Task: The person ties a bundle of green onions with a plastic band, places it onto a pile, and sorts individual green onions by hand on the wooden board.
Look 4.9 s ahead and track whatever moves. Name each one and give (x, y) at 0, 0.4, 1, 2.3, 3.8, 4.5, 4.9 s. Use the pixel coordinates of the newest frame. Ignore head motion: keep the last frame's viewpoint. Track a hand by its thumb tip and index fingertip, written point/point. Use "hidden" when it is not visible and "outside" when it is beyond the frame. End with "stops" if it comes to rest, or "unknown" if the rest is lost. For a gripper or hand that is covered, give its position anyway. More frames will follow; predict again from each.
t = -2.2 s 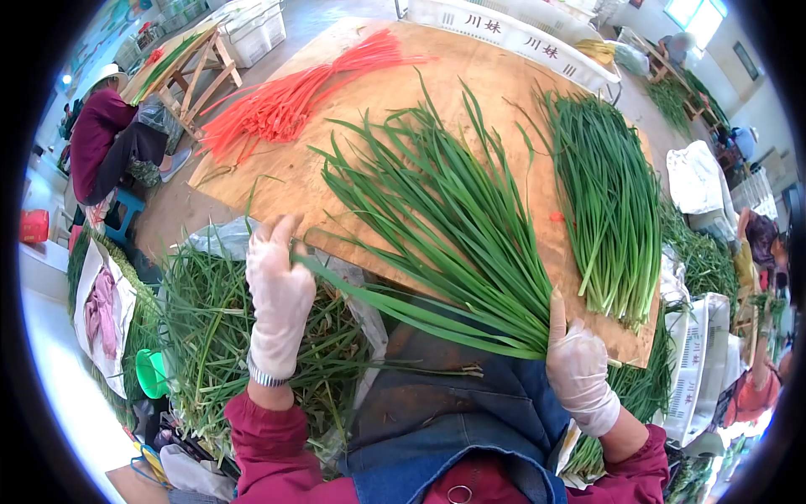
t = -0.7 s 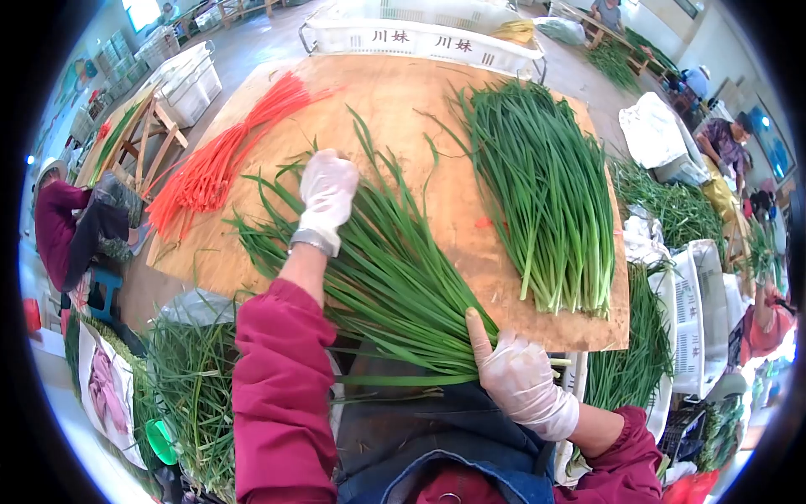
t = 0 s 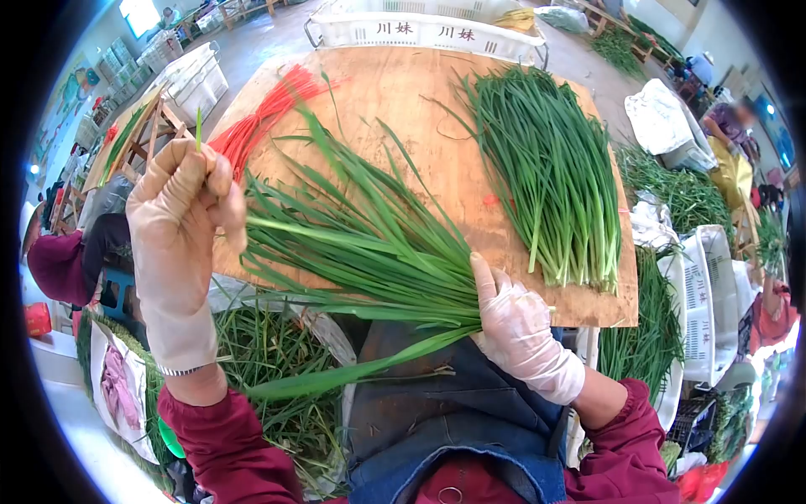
small bunch of green onions: (378, 252) (375, 258) (376, 260) (324, 290) (330, 324) (385, 313) (384, 302)
left hand: (194, 153)/(210, 161) (272, 277)/(276, 250) (110, 317)/(109, 307) (354, 362)/(363, 335) (272, 374)/(272, 357) (373, 377)/(380, 354) (403, 381)/(388, 337)
right hand: (483, 319)/(483, 257) (481, 308)/(474, 267) (484, 323)/(484, 292) (322, 428)/(320, 418) (337, 430)/(327, 416) (420, 378)/(411, 354) (373, 334)/(373, 318)

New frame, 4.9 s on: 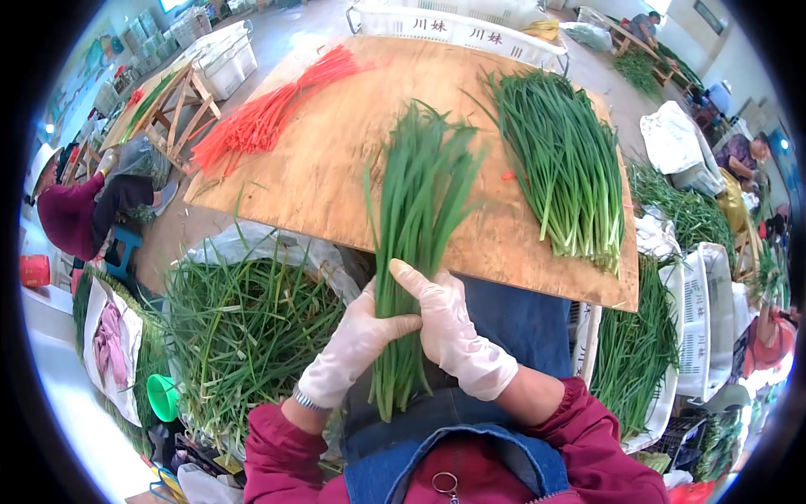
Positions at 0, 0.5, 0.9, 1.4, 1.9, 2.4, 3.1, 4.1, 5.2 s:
small bunch of green onions: (413, 239) (460, 44) (486, 66) (601, 140) (593, 156) hidden hidden hidden hidden
red plastic band: (509, 175) (509, 175) (509, 175) (509, 175) (509, 175) (509, 175) (509, 175) (621, 206) (624, 183)
left hand: (422, 316)/(410, 278) (479, 151)/(440, 79) (490, 159)/(467, 111) (620, 114)/(603, 127) (602, 145)/(580, 117) (607, 171)/(615, 155) (605, 168)/(612, 151) (614, 190)/(619, 182) (636, 176)/(645, 165)
right hand: (401, 263)/(400, 256) (451, 70)/(455, 41) (477, 105)/(480, 76) (605, 104)/(602, 120) (602, 123)/(601, 136) (632, 162)/(631, 177) (621, 179)/(620, 182) (635, 209)/(631, 207) (633, 182)/(633, 174)

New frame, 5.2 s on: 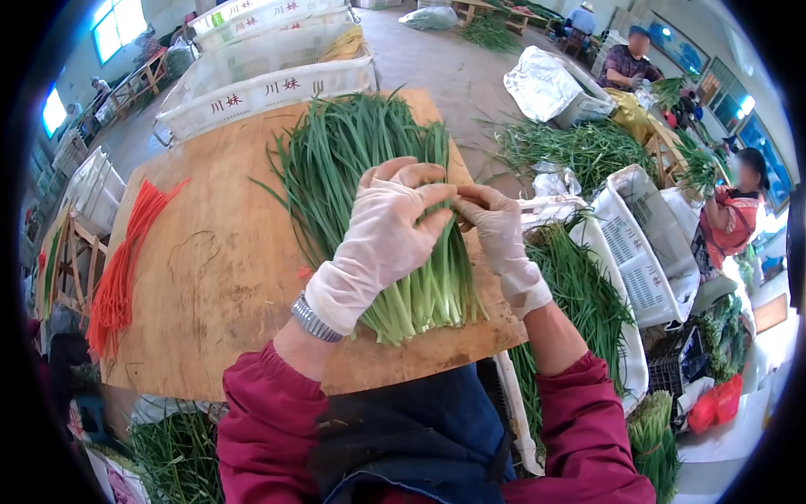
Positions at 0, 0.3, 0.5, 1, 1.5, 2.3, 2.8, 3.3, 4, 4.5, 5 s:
large bundle of green onions: (375, 208) (375, 208) (375, 208) (375, 208) (375, 208) (377, 210) (363, 205) (377, 223) (370, 235) (356, 236) (349, 238)
red plastic band: (453, 202) (464, 202) (461, 207) (308, 269) (474, 206) (458, 203) (354, 231) (363, 246) (337, 261) (305, 271) (293, 279)
left hand: (437, 214)/(446, 190) (378, 213)/(383, 193) (299, 233)/(302, 218) (296, 276)/(291, 265) (307, 269)/(297, 265) (305, 237)/(308, 248) (313, 230)/(302, 234) (314, 248)/(305, 248) (323, 271)/(318, 275) (306, 274)/(308, 277) (293, 281)/(303, 282)
right hand: (458, 202)/(459, 187) (460, 211)/(462, 192) (459, 213)/(456, 199) (455, 208)/(454, 204) (466, 213)/(462, 213) (449, 212)/(448, 211) (360, 245)/(362, 242) (374, 262)/(382, 262) (343, 273)/(350, 277) (308, 276)/(309, 272) (304, 281)/(307, 275)

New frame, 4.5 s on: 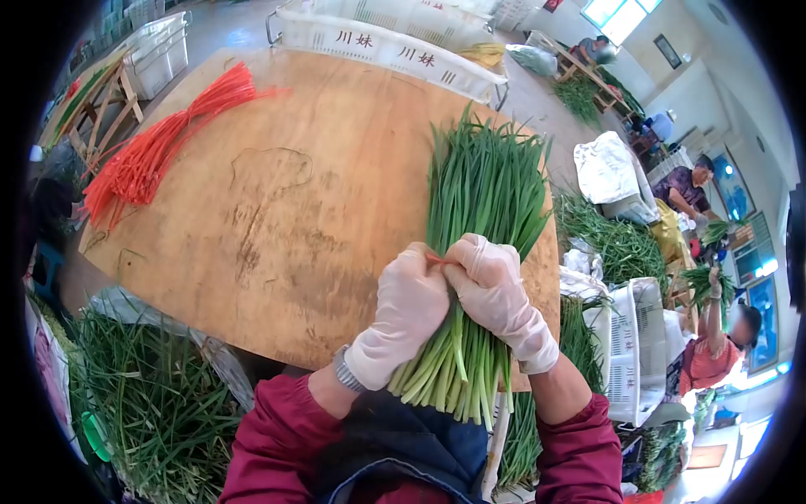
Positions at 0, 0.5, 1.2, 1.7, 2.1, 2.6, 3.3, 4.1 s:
red plastic band: (436, 258) (433, 264) (438, 259) (440, 257) (419, 268) (412, 268) (414, 267) hidden
left hand: (436, 262)/(433, 265) (428, 265)/(432, 269) (429, 257)/(435, 262) (440, 278)/(440, 269) (415, 274)/(417, 269) (402, 264)/(408, 266) (409, 265)/(414, 261) (405, 264)/(403, 264)
right hand: (449, 268)/(456, 265) (439, 270)/(446, 266) (443, 270)/(447, 264) (448, 266)/(455, 265) (427, 271)/(436, 270) (422, 273)/(431, 269) (422, 275)/(424, 269) (430, 269)/(424, 256)

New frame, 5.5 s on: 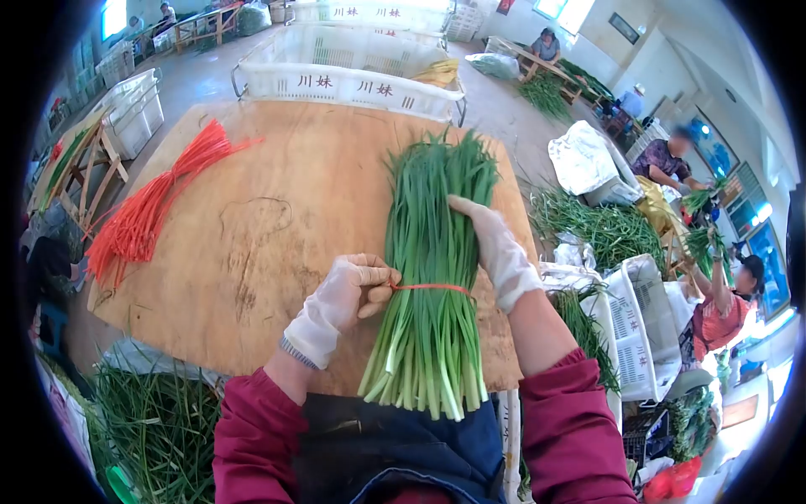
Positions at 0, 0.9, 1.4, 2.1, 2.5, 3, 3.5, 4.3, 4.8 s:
large bundle of green onions: (435, 258) (492, 148) (500, 146) (524, 154) (342, 229) (359, 265) (367, 267) (377, 270) (348, 257)
red plastic band: (431, 287) (440, 274) (453, 267) (450, 276) (453, 293) (440, 291) (443, 290) (450, 288) (452, 278)
left hand: (386, 268)/(393, 275) (398, 244)/(409, 240) (412, 235)/(429, 227) (430, 253)/(426, 262) (425, 316)/(430, 317) (422, 312)/(428, 315) (420, 310)/(427, 314) (428, 309)/(434, 314) (445, 303)/(450, 309)
right hand: (455, 194)/(450, 205) (553, 158)/(551, 142) (561, 154)/(559, 139) (547, 136)/(544, 120) (340, 200)/(357, 181) (447, 265)/(474, 225) (447, 276)/(467, 251) (438, 311)/(462, 254) (440, 313)/(457, 255)

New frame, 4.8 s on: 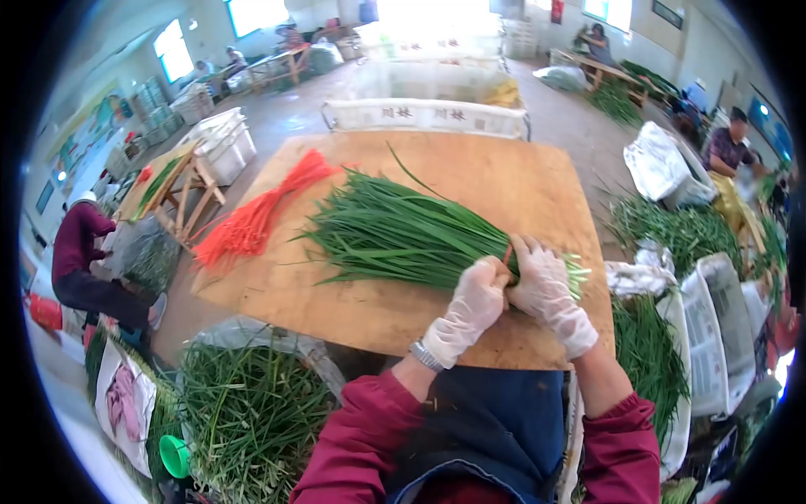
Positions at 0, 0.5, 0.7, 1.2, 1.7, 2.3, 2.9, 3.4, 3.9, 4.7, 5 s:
large bundle of green onions: (428, 239) (408, 243) (403, 242) (401, 240) (409, 252) (415, 221) (420, 232) (429, 238) (439, 239) (451, 252) (443, 251)
red plastic band: (509, 253) (505, 263) (503, 267) (499, 278) (501, 269) (503, 259) hidden hidden hidden hidden hidden
left hand: (504, 274)/(509, 280) (500, 281)/(501, 288) (494, 287)/(489, 284) (490, 297)/(485, 297) (493, 285)/(498, 295) (499, 277)/(499, 285) (497, 284)/(497, 293) (480, 281)/(473, 284) (490, 289)/(497, 291) (502, 272)/(499, 283) (513, 251)/(509, 262)
right hand: (503, 288)/(515, 238) (509, 275)/(516, 244) (513, 270)/(518, 241) (501, 290)/(518, 242) (499, 318)/(509, 243) (513, 271)/(522, 232) (513, 271)/(518, 233) (497, 286)/(511, 242) (499, 291)/(512, 237) (504, 279)/(511, 249) (502, 284)/(508, 253)

